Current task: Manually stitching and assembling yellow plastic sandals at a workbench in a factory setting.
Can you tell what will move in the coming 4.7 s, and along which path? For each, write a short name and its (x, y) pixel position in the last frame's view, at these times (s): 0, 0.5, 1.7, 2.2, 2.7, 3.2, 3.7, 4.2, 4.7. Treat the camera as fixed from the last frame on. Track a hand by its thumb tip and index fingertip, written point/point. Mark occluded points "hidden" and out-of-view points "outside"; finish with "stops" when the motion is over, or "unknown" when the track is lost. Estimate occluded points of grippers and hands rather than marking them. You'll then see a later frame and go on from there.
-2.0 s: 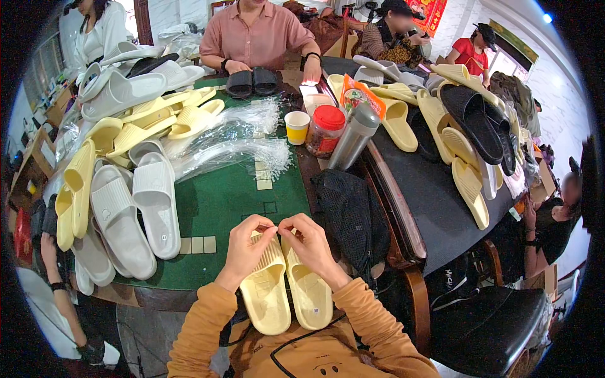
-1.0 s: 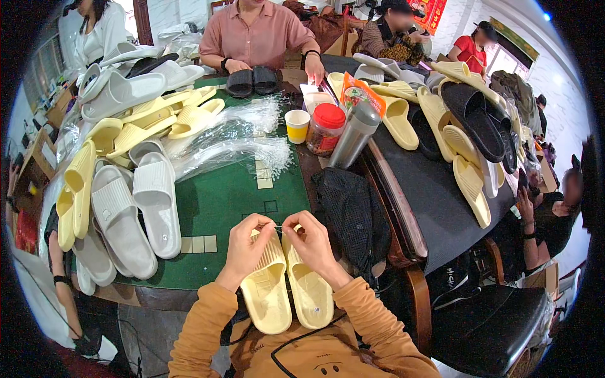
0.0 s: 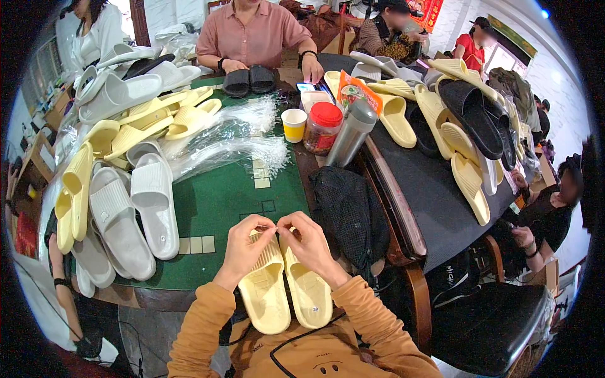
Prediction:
thin clear plastic loop fastener: (276, 228) (275, 228) (277, 218) (281, 214) (278, 224) stops
left hand: (274, 230)/(270, 226) (270, 228)/(268, 224) (261, 221)/(260, 219) (261, 222)/(260, 218) (271, 229)/(270, 223) stops
right hand: (282, 230)/(282, 225) (282, 230)/(283, 226) (292, 220)/(292, 217) (293, 220)/(294, 217) (285, 226)/(287, 221) stops

